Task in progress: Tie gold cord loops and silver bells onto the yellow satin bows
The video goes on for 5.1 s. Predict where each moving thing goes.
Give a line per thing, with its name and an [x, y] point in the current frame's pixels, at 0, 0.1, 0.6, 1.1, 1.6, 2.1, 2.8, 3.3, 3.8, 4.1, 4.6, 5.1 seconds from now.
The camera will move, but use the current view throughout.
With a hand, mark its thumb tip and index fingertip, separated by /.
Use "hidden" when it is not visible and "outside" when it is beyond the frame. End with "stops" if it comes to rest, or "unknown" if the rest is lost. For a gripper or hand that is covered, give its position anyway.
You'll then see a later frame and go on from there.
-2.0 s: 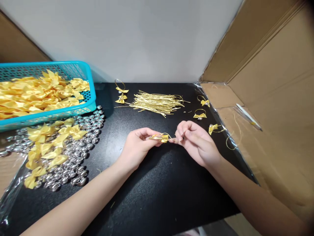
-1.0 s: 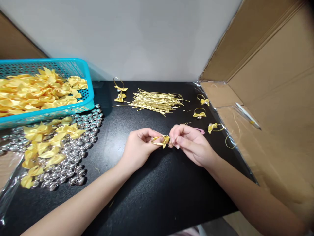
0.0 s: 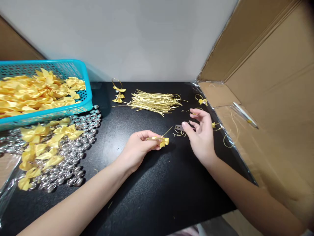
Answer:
right hand: [182, 124]/[187, 116] [176, 133]/[178, 130] [169, 140]/[168, 143] [170, 141]/[169, 144] [168, 140]/[165, 143] [167, 140]/[167, 145] [160, 148]/[163, 144] [162, 148]/[163, 148] [166, 144]/[170, 148] [166, 141]/[171, 149] [169, 140]/[167, 141] [165, 139]/[166, 143]

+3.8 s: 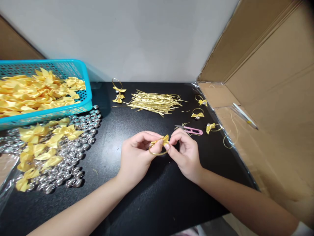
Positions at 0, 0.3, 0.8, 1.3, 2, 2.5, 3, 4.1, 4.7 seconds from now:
left hand: [166, 141]/[161, 144] [166, 145]/[164, 145] [164, 141]/[159, 139] [161, 139]/[157, 138] [164, 143]/[161, 141] [164, 145]/[161, 143] [163, 142]/[160, 140] [166, 140]/[161, 144] [164, 139]/[159, 143]
right hand: [166, 145]/[170, 149] [166, 142]/[172, 150] [169, 141]/[167, 142] [165, 140]/[167, 144] [166, 142]/[166, 146] [165, 142]/[166, 147] [162, 144]/[164, 146] [166, 144]/[171, 148] [166, 145]/[169, 144]

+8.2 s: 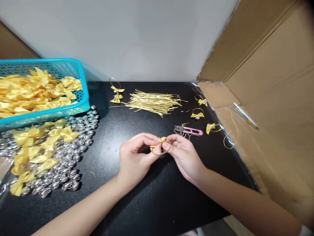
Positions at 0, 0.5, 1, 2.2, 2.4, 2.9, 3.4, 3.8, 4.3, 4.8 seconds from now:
left hand: [163, 146]/[160, 149] [160, 143]/[157, 143] [160, 141]/[158, 141] [166, 146]/[161, 147] [166, 147]/[160, 147] [164, 144]/[159, 146] [165, 144]/[159, 147] [164, 144]/[159, 146] [167, 146]/[159, 147] [165, 146]/[162, 150]
right hand: [162, 145]/[166, 142] [167, 142]/[167, 140] [163, 145]/[165, 148] [162, 149]/[167, 153] [167, 145]/[169, 150] [164, 151]/[171, 148] [166, 148]/[170, 147] [165, 148]/[170, 145] [163, 148]/[170, 144] [165, 149]/[168, 149]

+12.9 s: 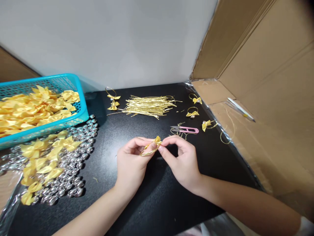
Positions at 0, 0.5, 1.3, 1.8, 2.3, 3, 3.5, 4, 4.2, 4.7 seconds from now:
right hand: [161, 146]/[162, 149] [157, 151]/[160, 157] [161, 147]/[162, 150] [161, 148]/[162, 150] [161, 146]/[161, 152] [165, 145]/[160, 145] [164, 141]/[161, 147] [162, 150]/[159, 149] [162, 147]/[160, 150] [163, 147]/[164, 151]

